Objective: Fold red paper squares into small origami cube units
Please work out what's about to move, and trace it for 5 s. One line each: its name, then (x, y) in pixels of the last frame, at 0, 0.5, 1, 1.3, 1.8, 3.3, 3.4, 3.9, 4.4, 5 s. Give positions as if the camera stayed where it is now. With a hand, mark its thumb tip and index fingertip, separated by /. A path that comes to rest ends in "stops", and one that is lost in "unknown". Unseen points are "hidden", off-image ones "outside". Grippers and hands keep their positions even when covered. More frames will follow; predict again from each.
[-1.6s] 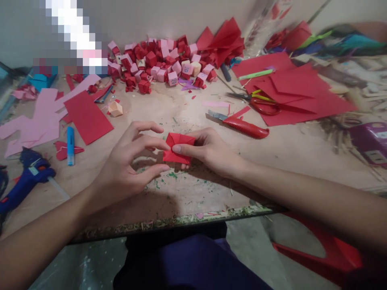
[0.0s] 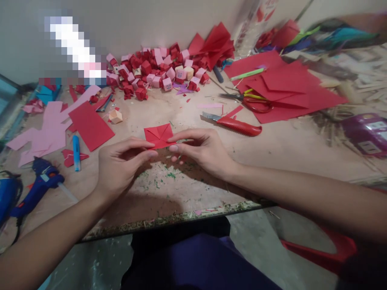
small folded red origami paper: (160, 137) (162, 137) (161, 140) (160, 142) (163, 146) (166, 148) (165, 149) stops
left hand: (158, 149)/(154, 146) (153, 145)/(154, 148) (159, 148)/(149, 134) (164, 152)/(161, 137) (161, 153)/(163, 148) (164, 155)/(164, 164) (165, 155)/(164, 165) (165, 157)/(167, 167) (165, 157)/(166, 164) (166, 159)/(169, 164)
right hand: (166, 149)/(168, 144) (168, 148)/(171, 148) (167, 150)/(172, 149) (168, 152)/(172, 152) (164, 160)/(164, 145) (163, 154)/(169, 162) (163, 155)/(169, 163) stops

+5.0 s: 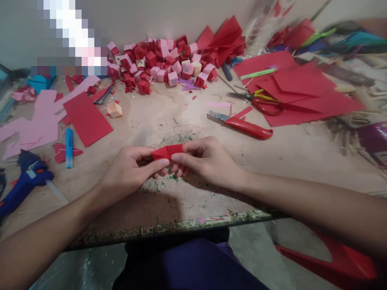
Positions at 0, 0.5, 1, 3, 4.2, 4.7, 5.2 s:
small folded red origami paper: (167, 152) (169, 155) (169, 150) (168, 155) (173, 152) (175, 150) (171, 151)
right hand: (166, 158)/(172, 169) (165, 163)/(172, 170) (166, 161)/(170, 163) (168, 154)/(168, 163) (171, 150)/(174, 163) (171, 152)/(171, 155) (170, 150)/(173, 155)

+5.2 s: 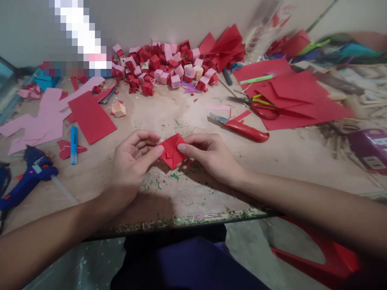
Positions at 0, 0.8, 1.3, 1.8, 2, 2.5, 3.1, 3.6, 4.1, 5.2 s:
small folded red origami paper: (173, 151) (173, 153) (168, 152) (168, 153) (170, 158) (180, 147) (181, 149) (179, 148) (166, 132) (167, 135)
left hand: (165, 145)/(157, 139) (177, 158)/(167, 136) (165, 147)/(162, 139) (167, 147)/(162, 139) (170, 151)/(165, 140) (171, 165)/(175, 161) (180, 163)/(179, 160) (175, 157)/(177, 155) (162, 143)/(164, 143) (160, 143)/(161, 144)
right hand: (173, 150)/(175, 154) (171, 152)/(177, 161) (168, 156)/(174, 167) (168, 157)/(174, 165) (168, 160)/(172, 165) (175, 144)/(171, 145) (176, 144)/(172, 150) (175, 145)/(175, 153) (183, 139)/(185, 129) (177, 144)/(177, 147)

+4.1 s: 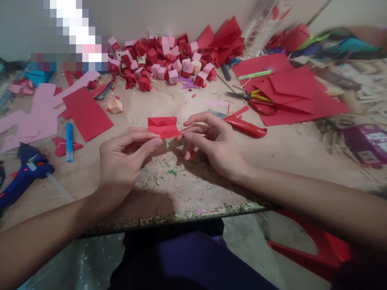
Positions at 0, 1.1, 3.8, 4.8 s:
small folded red origami paper: (163, 127) (165, 131) (171, 139) (173, 147)
right hand: (181, 134)/(183, 125) (174, 139)/(175, 142) (168, 139)/(171, 145) (170, 149)/(171, 147)

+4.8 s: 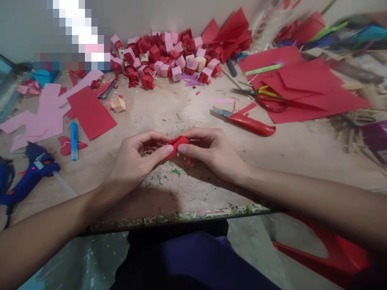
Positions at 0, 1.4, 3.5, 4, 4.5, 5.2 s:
small folded red origami paper: (177, 147) (174, 144) (176, 137) stops
left hand: (175, 146)/(172, 145) (176, 148)/(174, 147) (172, 146)/(172, 153) stops

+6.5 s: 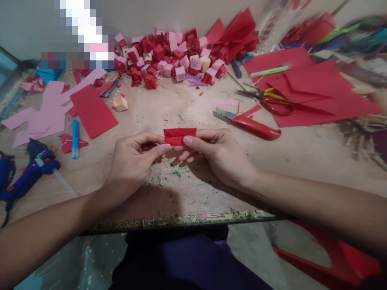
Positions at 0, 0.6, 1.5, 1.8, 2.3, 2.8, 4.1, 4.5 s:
small folded red origami paper: (179, 136) (177, 138) (177, 144) (179, 146) (174, 149) (172, 145) (176, 148) (175, 147)
left hand: (172, 144)/(167, 144) (173, 143)/(172, 150) (175, 150)/(172, 159) (176, 153)/(173, 163) (172, 143)/(159, 144) (170, 145)/(161, 143) (173, 151)/(167, 138) (171, 149)/(155, 132)
right hand: (180, 133)/(177, 146) (177, 135)/(177, 152) (169, 149)/(176, 159) (170, 153)/(177, 158) (173, 153)/(178, 165) (172, 149)/(178, 159) (174, 146)/(181, 159) (171, 147)/(180, 157)

